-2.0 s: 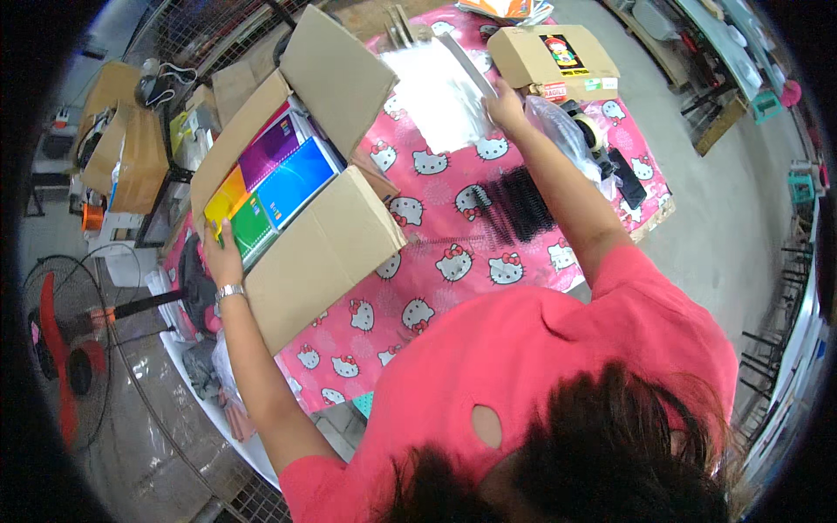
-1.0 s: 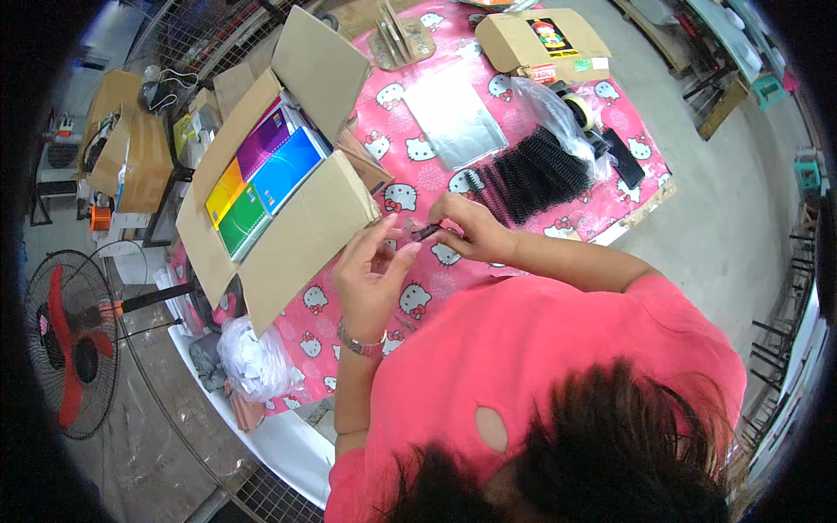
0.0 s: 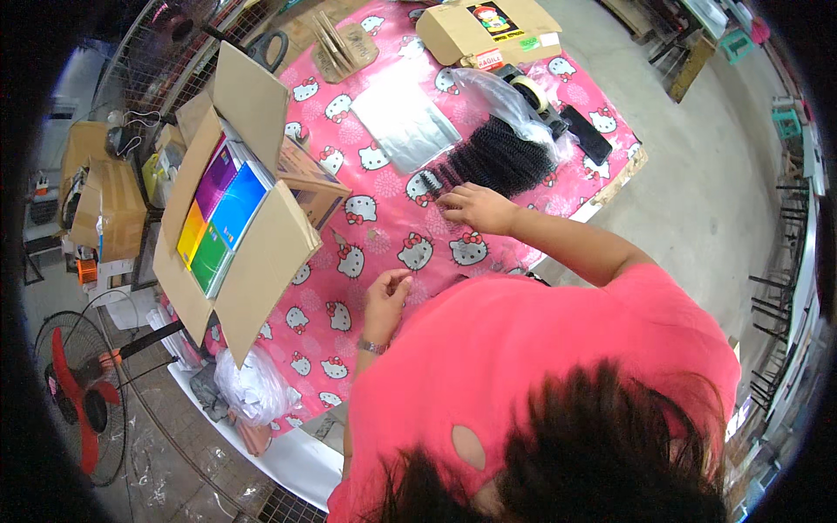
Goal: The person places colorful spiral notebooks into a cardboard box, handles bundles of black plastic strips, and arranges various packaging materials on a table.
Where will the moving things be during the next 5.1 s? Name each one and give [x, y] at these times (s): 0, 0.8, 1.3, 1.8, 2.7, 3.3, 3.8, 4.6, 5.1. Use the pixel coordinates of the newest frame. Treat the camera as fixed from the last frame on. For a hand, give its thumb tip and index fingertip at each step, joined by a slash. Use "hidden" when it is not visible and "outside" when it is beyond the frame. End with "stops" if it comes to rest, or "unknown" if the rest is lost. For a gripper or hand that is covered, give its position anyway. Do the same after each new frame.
large open cardboard box: [249, 222] [249, 222] [249, 222] [249, 222] [249, 222] [240, 213] [251, 200] [243, 210] [235, 212]
stack of pink notebooks: hidden hidden hidden hidden hidden [212, 153] [220, 145] [216, 151] [177, 153]
left hand: [408, 280]/[407, 273] [432, 195]/[426, 201] [436, 202]/[427, 200] [441, 197]/[433, 193] [448, 257]/[442, 225] [293, 283]/[244, 279] [293, 262]/[248, 282] [290, 271]/[243, 288] [290, 280]/[236, 287]
right hand: [461, 221]/[449, 215] [469, 219]/[470, 209] [462, 207]/[464, 196] [463, 199]/[466, 188] [300, 171]/[278, 167] [190, 132]/[177, 116] [214, 147]/[220, 138] [212, 165]/[224, 159] [189, 158]/[170, 135]

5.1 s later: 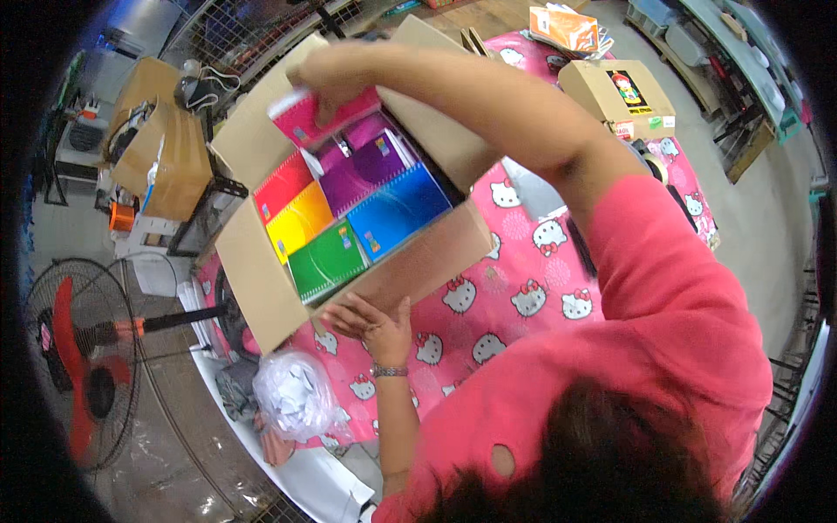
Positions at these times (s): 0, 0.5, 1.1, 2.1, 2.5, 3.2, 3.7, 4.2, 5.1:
large open cardboard box: [356, 209] [372, 229] stops
stack of pink notebooks: [324, 114] [482, 352] [492, 341] [513, 338] [511, 339] [511, 339] [511, 339] hidden hidden
stack of red notebooks: [282, 186] [282, 186] [282, 186] [282, 186] [282, 186] [279, 188] [238, 237] [505, 371] [511, 344]
left hand: [405, 302]/[345, 297] [494, 359]/[440, 324] [502, 352]/[487, 333] [502, 349]/[499, 336] [513, 357]/[490, 326] [511, 354]/[490, 317] [445, 363]/[477, 359] [487, 372]/[487, 354] [500, 354]/[491, 350]
right hand: [329, 127]/[306, 90] [497, 338]/[482, 327] [507, 352]/[493, 323] [352, 151]/[354, 130] [325, 171]/[338, 172] [277, 166]/[283, 166] [265, 226]/[253, 155] [544, 366]/[540, 370] [280, 189]/[285, 177]

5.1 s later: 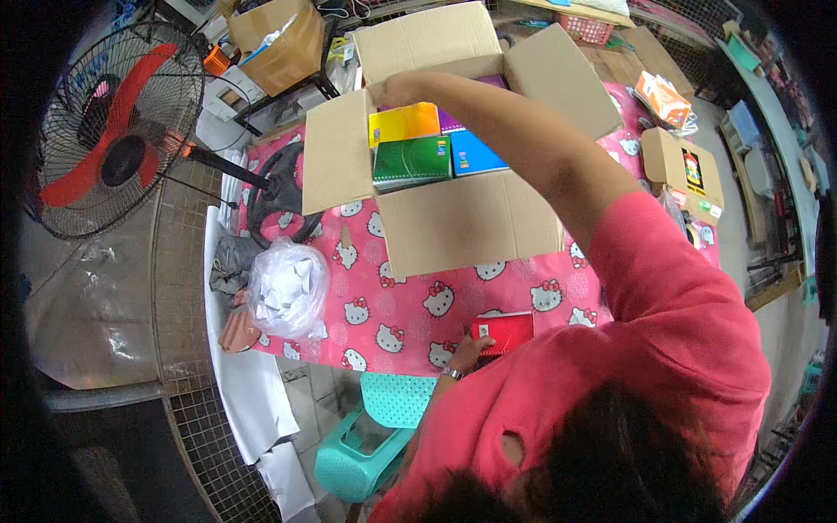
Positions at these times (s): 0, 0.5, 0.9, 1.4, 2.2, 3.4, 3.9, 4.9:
stack of yellow notebooks: [403, 124] [381, 140] [374, 118] [487, 308] [496, 338] hidden hidden hidden
stack of green notebooks: [412, 160] [412, 160] [412, 160] [412, 160] [391, 173] [491, 313] [509, 345] [508, 357]
left hand: [488, 342]/[480, 339] [483, 351]/[480, 349] [452, 340]/[449, 339] [423, 323]/[438, 304] [474, 336]/[464, 329] [481, 307]/[515, 305] [487, 332]/[472, 329] [434, 150]/[433, 151]
right hand: [369, 112]/[375, 108] [368, 148]/[372, 153] [357, 122]/[360, 108] [491, 340]/[472, 340] [375, 163]/[386, 153] [524, 338]/[475, 295] [537, 314]/[523, 304] [472, 142]/[475, 141]

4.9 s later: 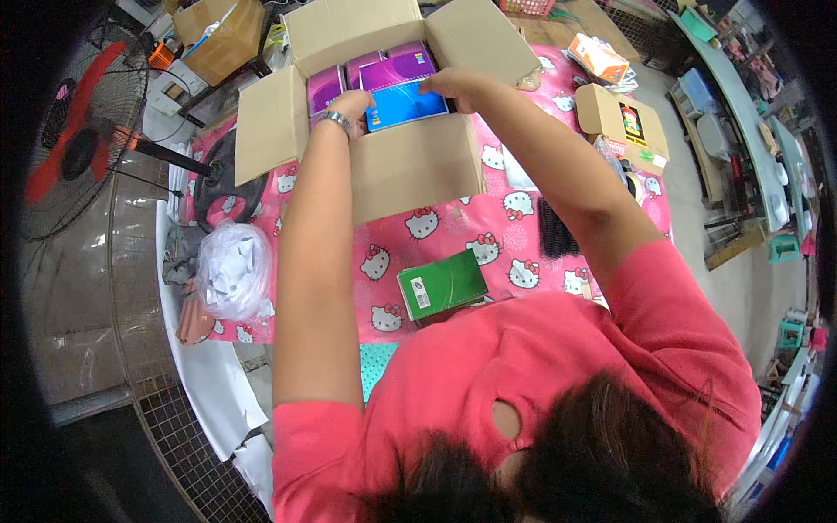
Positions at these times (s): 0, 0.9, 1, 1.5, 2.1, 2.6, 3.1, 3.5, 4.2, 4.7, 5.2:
stack of blue notebooks: [404, 103] [417, 256] [428, 276] [436, 285] [438, 285] [438, 285] [438, 285] [412, 286] [434, 265] [453, 242] [442, 255]
stack of purple notebooks: [396, 69] [396, 69] [396, 69] [396, 69] [377, 80] [391, 72] [524, 229] [518, 271] [520, 277] stops
left hand: [376, 103]/[377, 105] [354, 220]/[388, 213] [390, 263]/[393, 243] [413, 279]/[407, 258] [339, 85]/[343, 92] [369, 91]/[372, 88] [347, 261]/[354, 251] [410, 304]/[408, 295] [423, 266]/[424, 260] [388, 222]/[393, 216] [321, 189]/[326, 186]
right hand: [413, 93]/[418, 94] [480, 271]/[461, 264] [486, 287]/[472, 292] [443, 180]/[425, 149] [391, 81]/[395, 77] [393, 68]/[397, 66] [538, 247]/[538, 209] [509, 308]/[510, 294] [471, 245]/[450, 254] [481, 206]/[474, 211] [456, 111]/[462, 112]

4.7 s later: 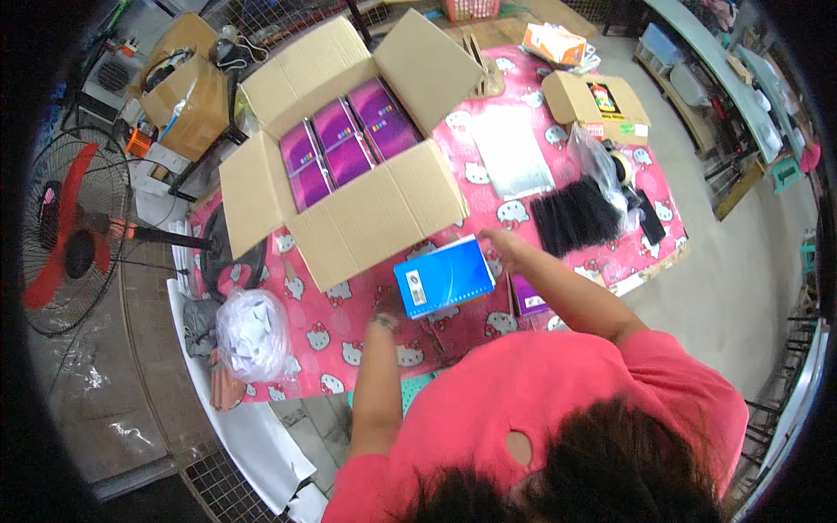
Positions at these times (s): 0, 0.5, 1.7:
large open cardboard box: [353, 160] [338, 171] [372, 136]
stack of blue notebooks: [443, 276] [434, 292] [434, 292]
left hand: [378, 271]/[383, 263] [309, 255]/[313, 250] [351, 221]/[346, 219]
right hand: [464, 230]/[460, 235] [411, 147]/[418, 145] [495, 112]/[494, 101]

